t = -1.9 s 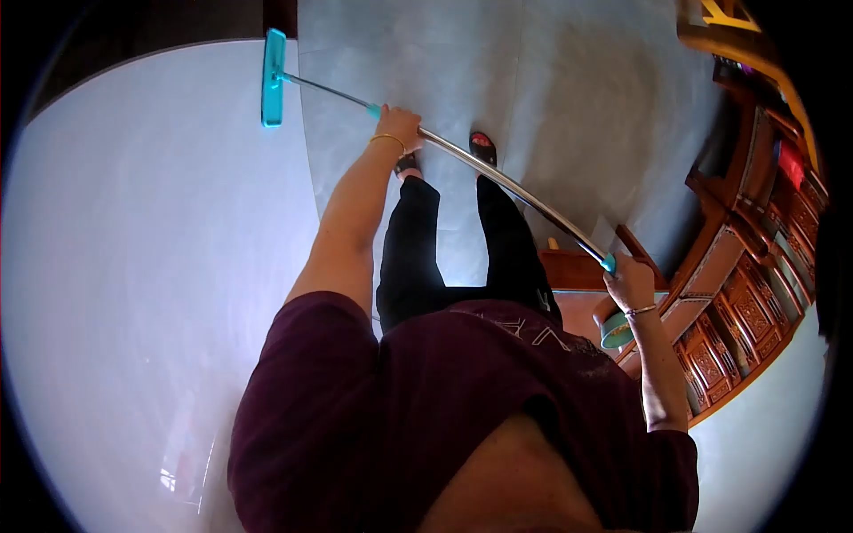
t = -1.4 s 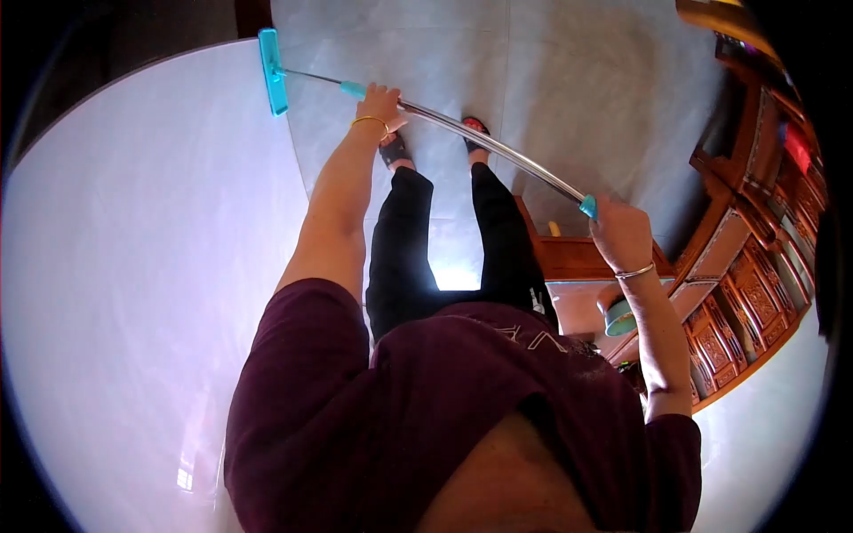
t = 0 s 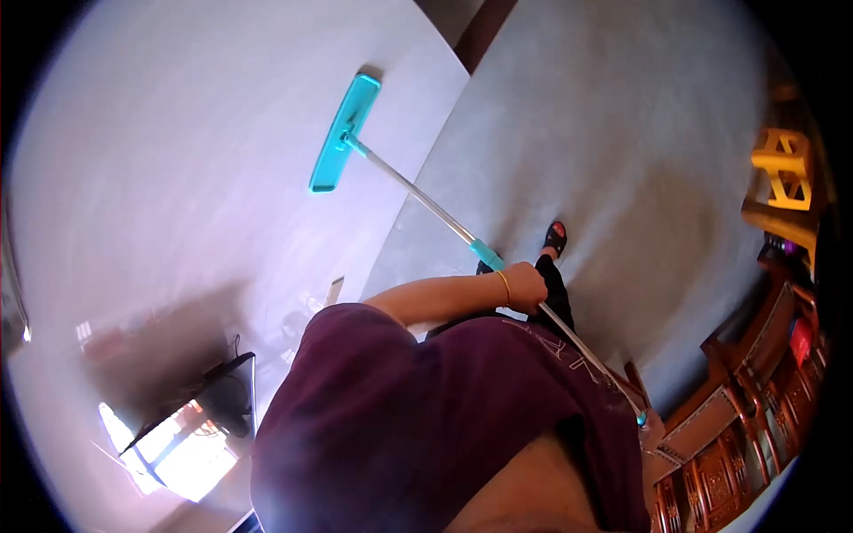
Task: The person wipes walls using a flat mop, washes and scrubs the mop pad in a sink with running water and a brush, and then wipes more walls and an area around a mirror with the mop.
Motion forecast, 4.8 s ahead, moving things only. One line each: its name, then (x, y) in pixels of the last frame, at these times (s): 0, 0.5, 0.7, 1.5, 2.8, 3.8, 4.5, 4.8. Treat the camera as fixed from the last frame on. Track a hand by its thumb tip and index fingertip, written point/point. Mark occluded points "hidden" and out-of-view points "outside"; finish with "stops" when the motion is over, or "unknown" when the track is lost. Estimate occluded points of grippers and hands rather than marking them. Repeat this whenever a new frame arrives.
teal flat mop with steel handle: (492, 260) (526, 263) (526, 258) (453, 284) (440, 322) (434, 299) (436, 294) (437, 293)
left hand: (530, 311)/(527, 301) (539, 320)/(541, 317) (532, 320)/(533, 317) (471, 344)/(466, 344) (456, 382)/(458, 377) (452, 323)/(456, 316) (456, 332)/(460, 328) (458, 339)/(459, 335)
right hand: (638, 418)/(645, 416) (626, 427)/(634, 422) (636, 395)/(646, 382) (572, 349)/(572, 336) (556, 447)/(562, 439) (499, 446)/(507, 446) (467, 406)/(478, 404) (467, 406)/(477, 403)

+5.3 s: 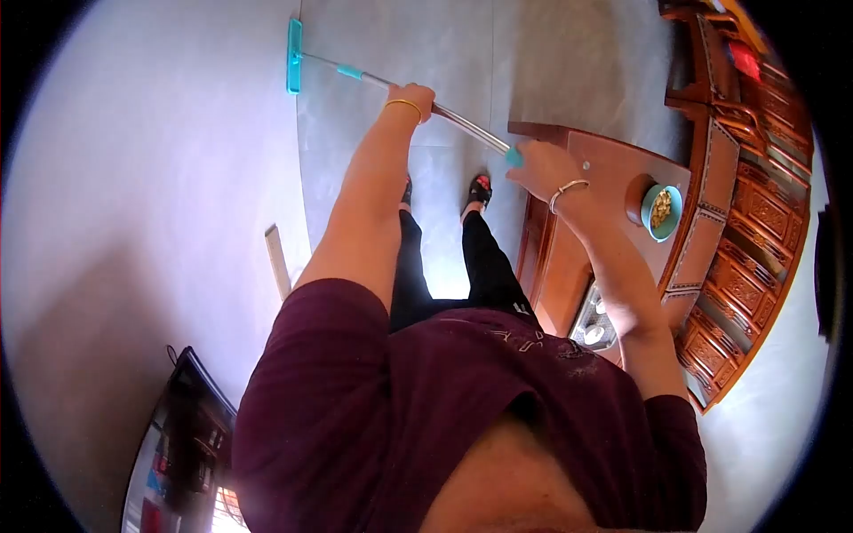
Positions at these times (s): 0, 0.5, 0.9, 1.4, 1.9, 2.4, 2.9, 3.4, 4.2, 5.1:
teal flat mop with steel handle: (360, 76) (373, 184) (401, 219) (427, 216) (380, 151) (414, 103) outside outside outside outside
left hand: (424, 112)/(426, 111) (451, 234)/(444, 226) (507, 278)/(505, 273) (576, 287)/(572, 277) (437, 181)/(437, 175) (498, 152)/(501, 147) outside outside outside outside
right hand: (514, 166)/(522, 162) (527, 295)/(531, 279) (596, 331)/(601, 321) (658, 321)/(664, 320) (620, 321)/(631, 318) (663, 280)/(672, 270) (725, 193)/(727, 186) (725, 197)/(729, 190) (727, 152)/(726, 143) outside

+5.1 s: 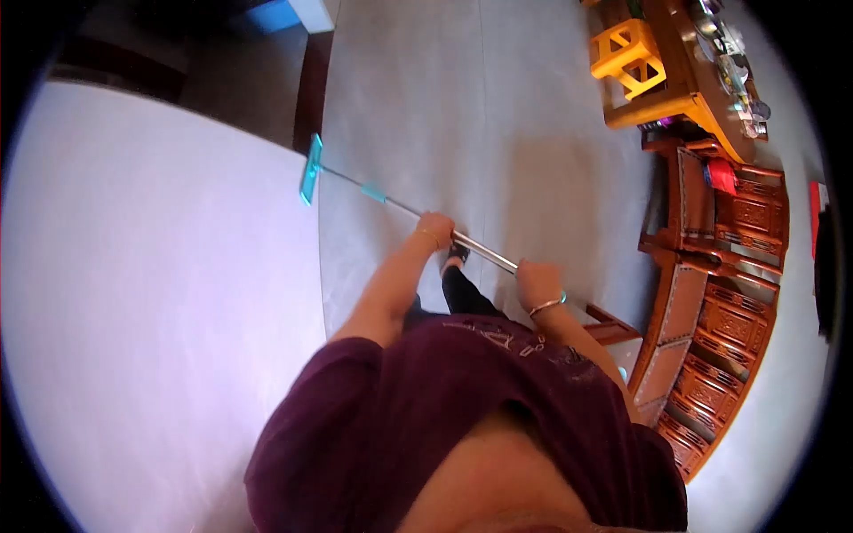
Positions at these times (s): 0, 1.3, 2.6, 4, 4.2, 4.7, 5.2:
teal flat mop with steel handle: (382, 199) (480, 127) (522, 76) outside outside outside hidden
left hand: (448, 241)/(445, 235) (535, 199)/(534, 193) unknown
right hand: (526, 276)/(526, 277) (559, 275)/(562, 268) (552, 243)/(559, 248) (502, 113)/(517, 117) (453, 86)/(466, 60) (479, 109)/(483, 98) (435, 12)/(423, 25)

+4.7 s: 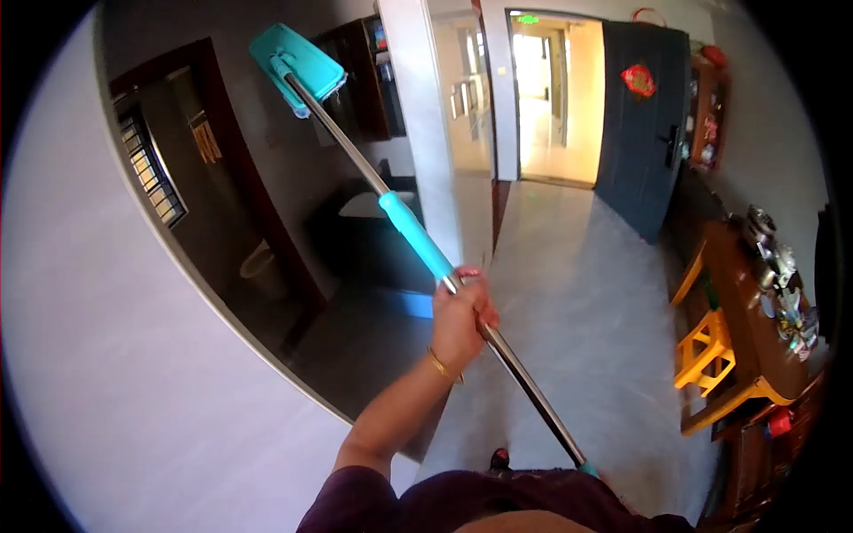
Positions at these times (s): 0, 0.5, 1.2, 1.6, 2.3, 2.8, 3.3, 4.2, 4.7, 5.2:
teal flat mop with steel handle: (424, 247) (391, 214) (345, 70) (357, 49) (362, 38) (356, 40) (359, 38) (313, 94) (305, 90) (313, 84)
left hand: (485, 279)/(477, 269) (442, 229)/(438, 223) (395, 123)/(381, 112) (390, 110)/(372, 91) (385, 72)/(374, 60) (388, 63)/(375, 49) (381, 66)/(380, 43) (318, 67)/(320, 65) (311, 66)/(316, 55) (318, 67)/(315, 55)
right hand: (578, 470)/(583, 456) (571, 398)/(557, 401) (448, 257)/(448, 261) (412, 201)/(408, 204) (390, 150)/(397, 140) (376, 145)/(392, 136) (355, 152)/(374, 141) (305, 144)/(318, 131) (316, 142)/(319, 121) (322, 144)/(331, 136)

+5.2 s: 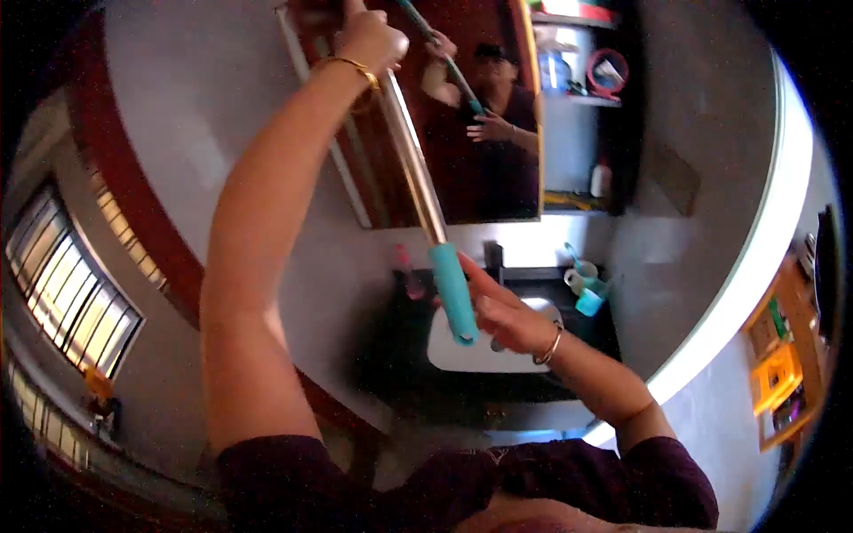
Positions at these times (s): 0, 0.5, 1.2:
teal flat mop with steel handle: (389, 87) (284, 18) (214, 38)
left hand: (382, 42)/(367, 12) (332, 67)/(325, 51) (291, 145)/(288, 84)
right hand: (479, 301)/(464, 251) (383, 301)/(385, 248) (446, 399)/(412, 355)

